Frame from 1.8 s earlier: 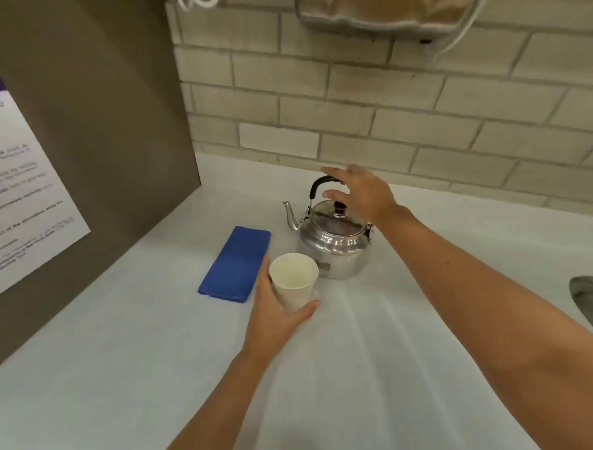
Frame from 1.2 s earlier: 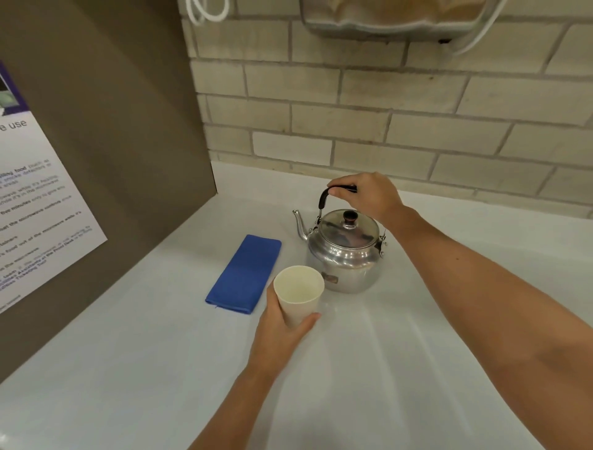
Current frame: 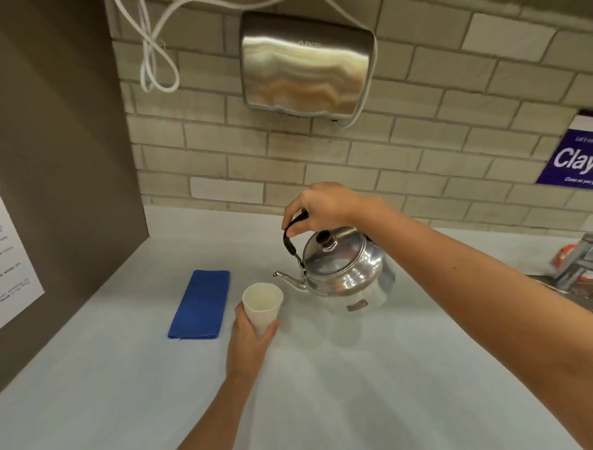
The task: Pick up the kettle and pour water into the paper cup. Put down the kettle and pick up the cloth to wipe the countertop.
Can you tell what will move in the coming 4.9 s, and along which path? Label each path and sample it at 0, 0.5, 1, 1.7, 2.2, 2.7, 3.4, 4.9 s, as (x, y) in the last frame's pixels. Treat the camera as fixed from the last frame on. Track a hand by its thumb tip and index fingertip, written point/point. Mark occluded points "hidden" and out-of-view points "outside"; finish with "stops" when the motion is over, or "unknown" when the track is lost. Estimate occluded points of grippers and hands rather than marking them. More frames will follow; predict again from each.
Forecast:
silver kettle with black handle: (344, 267) (338, 270) (342, 267) (355, 258) (350, 259) (348, 260) (349, 275) (284, 266)
right hand: (285, 233)/(282, 227) (272, 247)/(271, 241) (272, 247)/(271, 241) (281, 238)/(280, 233) (277, 242)/(276, 236) (274, 244)/(272, 238) (293, 239)/(287, 232) (269, 218)/(270, 217)

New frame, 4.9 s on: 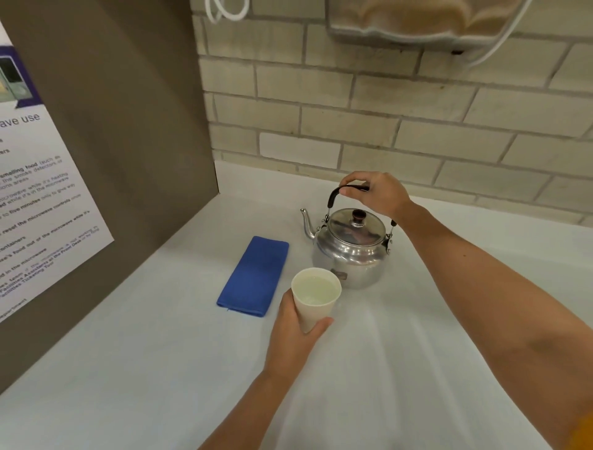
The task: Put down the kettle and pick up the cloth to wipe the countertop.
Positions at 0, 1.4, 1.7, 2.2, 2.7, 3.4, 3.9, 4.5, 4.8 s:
folded blue cloth: (254, 276) (229, 313) (257, 386) (325, 445) (399, 345) outside (215, 312) (250, 286) (257, 278)
left hand: (334, 319)/(308, 288) (250, 302)/(262, 279) (275, 366)/(264, 328) (343, 416)/(316, 372) (412, 331)/(395, 299) (283, 421)/(287, 376) (236, 296)/(233, 271) (270, 274)/(272, 253) (277, 267)/(279, 247)
right hand: (339, 189)/(341, 188) (394, 369)/(397, 345) (395, 375)/(396, 350) (418, 392)/(413, 361) (455, 378)/(453, 347) (368, 349)/(374, 325) (379, 328)/(388, 310) (375, 307)/(386, 294) (375, 303)/(384, 291)

